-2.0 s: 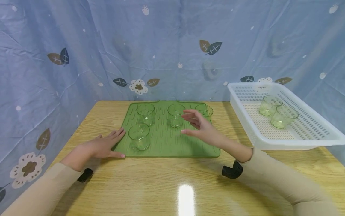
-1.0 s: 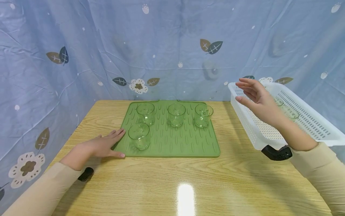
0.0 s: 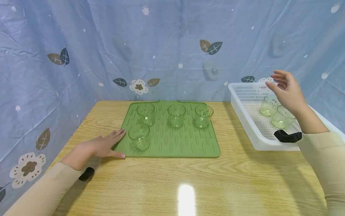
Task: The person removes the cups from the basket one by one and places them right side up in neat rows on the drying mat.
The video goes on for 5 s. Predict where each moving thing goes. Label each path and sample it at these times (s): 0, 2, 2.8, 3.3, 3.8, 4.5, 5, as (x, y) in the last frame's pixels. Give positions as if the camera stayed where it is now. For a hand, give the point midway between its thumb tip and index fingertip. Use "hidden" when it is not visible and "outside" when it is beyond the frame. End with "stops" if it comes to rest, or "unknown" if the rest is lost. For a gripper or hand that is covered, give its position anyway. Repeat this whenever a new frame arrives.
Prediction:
clear green glass cup: (284, 118) hidden hidden (285, 113) (282, 106) (271, 97) (256, 95)

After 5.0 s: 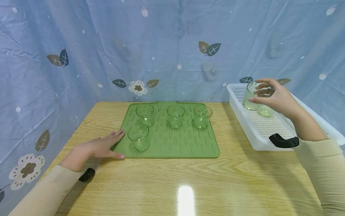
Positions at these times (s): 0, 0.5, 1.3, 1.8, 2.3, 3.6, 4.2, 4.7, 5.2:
clear green glass cup: (255, 96) (241, 102) (222, 108) (213, 112) (200, 120) (177, 138) (176, 140) stops
right hand: (255, 89) (239, 94) (219, 103) (209, 108) (196, 116) (173, 136) (172, 139) (174, 138) (182, 134)

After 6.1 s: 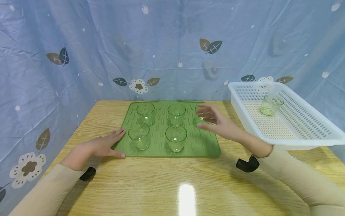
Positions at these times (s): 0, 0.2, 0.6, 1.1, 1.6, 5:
right hand: (200, 115) (207, 109) (221, 95) (241, 81) (260, 73) unknown

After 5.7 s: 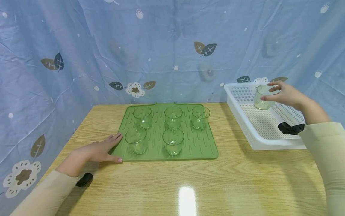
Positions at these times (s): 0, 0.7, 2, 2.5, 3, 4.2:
clear green glass cup: (265, 97) (262, 96) (248, 97) (235, 105) (224, 113) (206, 127)
right hand: (268, 90) (264, 89) (246, 90) (231, 100) (219, 109) (202, 124)

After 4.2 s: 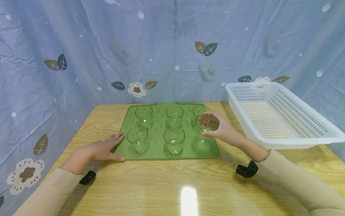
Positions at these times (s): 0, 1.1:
clear green glass cup: (206, 128) (202, 136)
right hand: (203, 125) (200, 134)

